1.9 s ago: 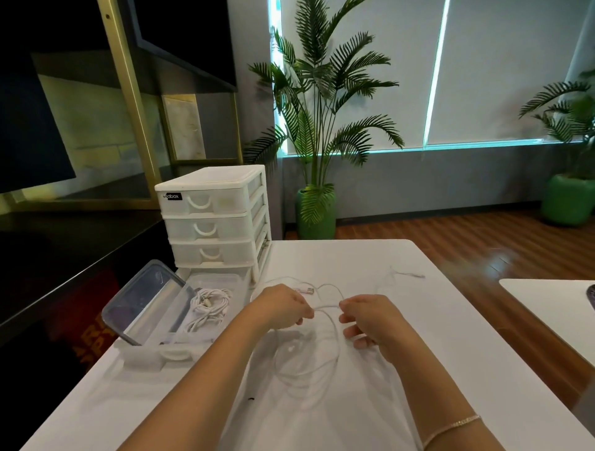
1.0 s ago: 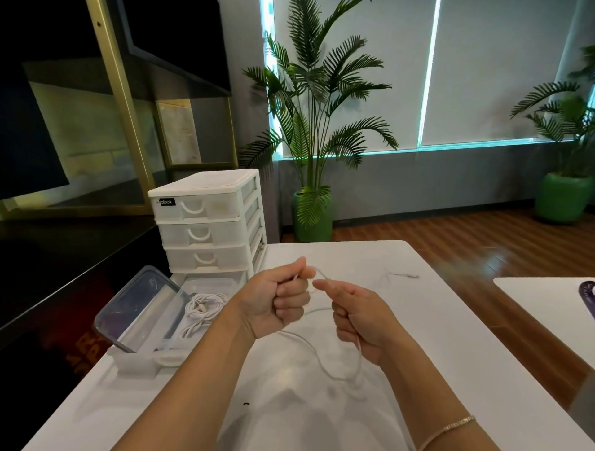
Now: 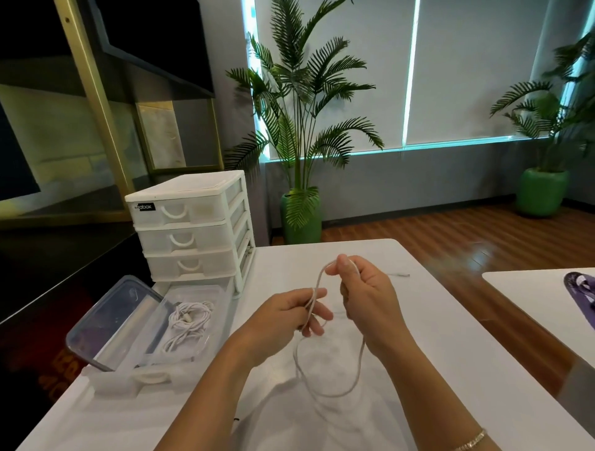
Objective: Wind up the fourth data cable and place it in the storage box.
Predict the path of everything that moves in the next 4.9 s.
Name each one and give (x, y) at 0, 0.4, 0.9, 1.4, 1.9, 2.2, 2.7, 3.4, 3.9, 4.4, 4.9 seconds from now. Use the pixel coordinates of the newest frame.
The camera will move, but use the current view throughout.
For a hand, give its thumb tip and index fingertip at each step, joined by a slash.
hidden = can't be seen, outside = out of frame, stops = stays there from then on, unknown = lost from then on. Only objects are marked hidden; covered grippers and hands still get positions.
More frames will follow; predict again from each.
white USB cable: (311, 358) (311, 367) (307, 363) (299, 349) (302, 347) (305, 324) (301, 317) (297, 310) (338, 327) (301, 287) (306, 298)
left hand: (304, 304)/(330, 292) (302, 284)/(329, 298) (259, 262)/(285, 253) (301, 278)/(316, 294) (301, 283)/(305, 311) (290, 267)/(308, 284) (276, 265)/(303, 256) (294, 267)/(300, 250) (307, 278)/(329, 304) (272, 259)/(303, 251) (302, 277)/(318, 301)
right hand: (341, 250)/(324, 269) (340, 259)/(335, 265) (285, 311)/(281, 309) (304, 291)/(301, 287) (310, 281)/(302, 281) (314, 271)/(304, 299) (303, 283)/(296, 295) (300, 283)/(293, 286) (318, 267)/(322, 275) (302, 291)/(287, 290) (307, 288)/(303, 292)

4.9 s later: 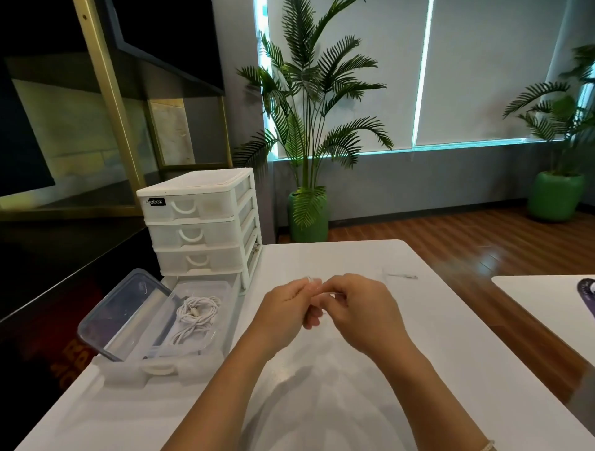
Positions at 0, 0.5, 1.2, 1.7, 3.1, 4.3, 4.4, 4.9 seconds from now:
white USB cable: (313, 296) (315, 300) (343, 298) (350, 302) (324, 291) (337, 310) (337, 310) (323, 306)
left hand: (310, 275)/(325, 299) (316, 299)/(326, 311) (339, 287)/(349, 288) (347, 299)/(352, 284) (316, 277)/(324, 262) (343, 293)/(337, 278) (342, 294)/(334, 276) (322, 279)/(317, 283)
right hand: (314, 286)/(310, 289) (323, 267)/(323, 279) (354, 264)/(351, 273) (354, 284)/(342, 286) (336, 264)/(334, 294) (334, 271)/(330, 289) (334, 273)/(327, 289) (319, 277)/(317, 293)

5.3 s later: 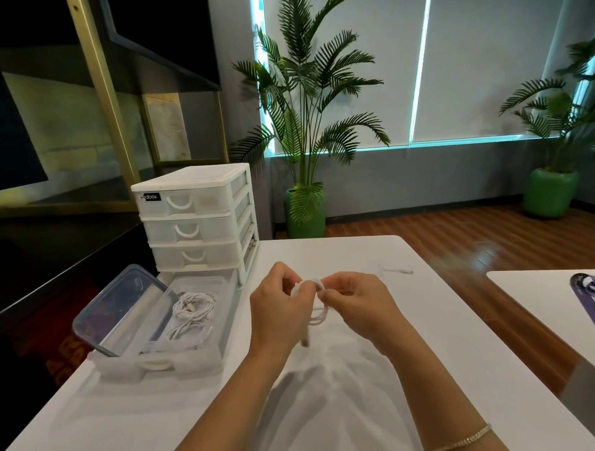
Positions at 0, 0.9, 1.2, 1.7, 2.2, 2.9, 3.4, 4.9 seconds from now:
white USB cable: (312, 299) (321, 293) (315, 293) (326, 307) (342, 306) (322, 296) (322, 292) (321, 288)
left hand: (307, 271)/(303, 283) (315, 268)/(313, 263) (316, 268)/(310, 261) (324, 282)/(333, 281) (342, 293)/(344, 265) (317, 285)/(323, 284) (321, 279)/(319, 269) (332, 301)/(323, 292)
right hand: (315, 284)/(311, 285) (320, 280)/(318, 281) (328, 274)/(323, 280) (340, 264)/(335, 275) (339, 273)/(346, 274) (325, 285)/(336, 282) (327, 281)/(328, 293) (334, 279)/(332, 283)

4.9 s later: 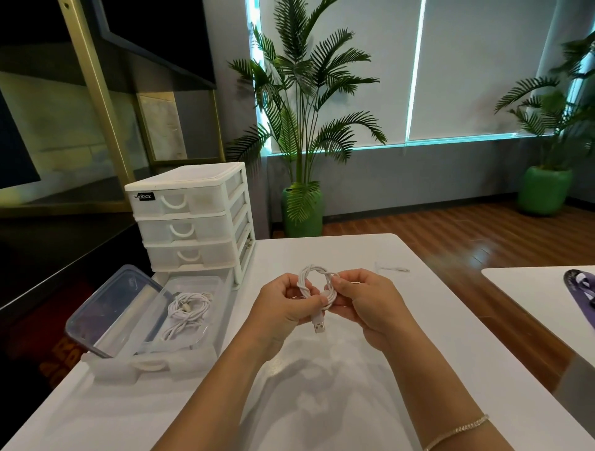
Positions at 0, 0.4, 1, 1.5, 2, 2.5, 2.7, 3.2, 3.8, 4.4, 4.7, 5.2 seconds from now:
white USB cable: (316, 286) (311, 279) (323, 276) (317, 276) (321, 278) (307, 272) (308, 271) (315, 272) (314, 275) (295, 275) (303, 273) (292, 275)
left hand: (327, 299)/(318, 291) (321, 289)/(312, 277) (326, 296)/(327, 276) (320, 282)/(323, 275) (326, 285)/(324, 278) (310, 276)/(310, 269) (306, 279)/(309, 270) (305, 268)/(311, 265) (304, 268)/(311, 269) (288, 262)/(292, 261) (294, 263)/(291, 261) (285, 269)/(276, 263)
right hand: (330, 277)/(327, 281) (328, 271)/(322, 271) (337, 265)/(330, 266) (333, 267)/(326, 268) (334, 262)/(330, 264) (306, 274)/(310, 269) (309, 278)/(312, 270) (326, 274)/(325, 273) (302, 285)/(311, 271) (303, 300)/(313, 264) (302, 290)/(309, 271) (301, 273)/(302, 269)

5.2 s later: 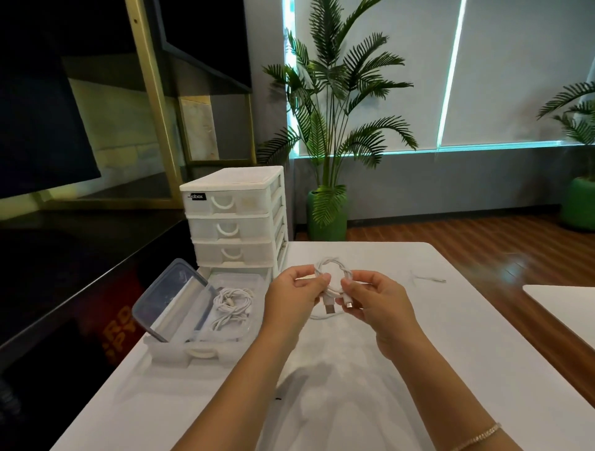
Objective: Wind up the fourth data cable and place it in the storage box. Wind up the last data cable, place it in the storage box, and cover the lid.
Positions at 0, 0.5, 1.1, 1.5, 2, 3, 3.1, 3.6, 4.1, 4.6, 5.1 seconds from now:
white USB cable: (333, 279) (235, 283) (218, 297) (227, 297) hidden hidden hidden hidden hidden hidden hidden
white USB cable: (412, 281) (412, 281) (412, 281) (412, 281) (372, 311) (427, 301) (428, 304) (338, 295) (349, 306) (343, 297) (352, 292)
left hand: (327, 272)/(316, 266) (218, 246)/(217, 242) (213, 253)/(215, 249) (229, 257)/(229, 254) (248, 252)/(251, 249) (339, 280)/(361, 297) (339, 281)/(361, 295) (312, 263)/(331, 260) (333, 272)/(336, 262) (339, 286)/(356, 306) (332, 267)/(357, 273)
right hand: (341, 277)/(343, 274) (244, 274)/(244, 274) (219, 297)/(234, 296) (220, 297)/(230, 296) (288, 298)/(294, 295) (362, 275)/(358, 276) (361, 275)/(357, 278) (335, 293)/(331, 296) (334, 299)/(335, 297) (353, 281)/(350, 277) (356, 272)/(348, 258)

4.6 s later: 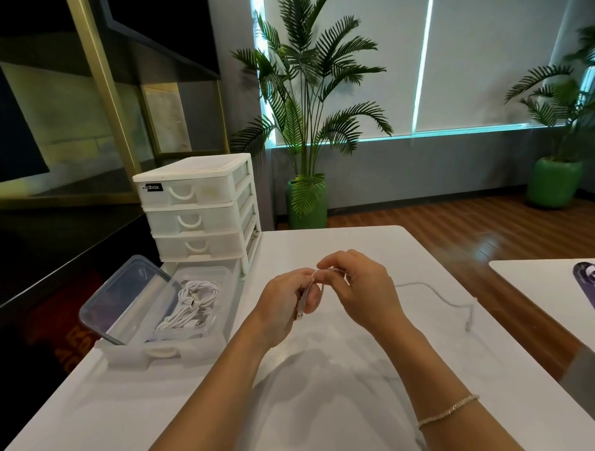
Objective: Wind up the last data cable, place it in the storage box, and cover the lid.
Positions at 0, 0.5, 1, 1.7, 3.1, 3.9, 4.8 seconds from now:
white USB cable: (311, 284) (319, 278) (298, 280) (319, 288) (349, 290) (348, 292) (323, 270)
left hand: (306, 273)/(323, 292) (297, 253)/(321, 258) (286, 248)/(306, 249) (315, 279)/(331, 305) (348, 278)/(357, 271) (340, 268)/(345, 278) (309, 256)/(312, 240)
right hand: (320, 266)/(318, 263) (322, 258)/(315, 244) (305, 290)/(297, 278) (327, 267)/(319, 260) (354, 243)/(353, 260) (345, 247)/(346, 282) (333, 255)/(329, 275)

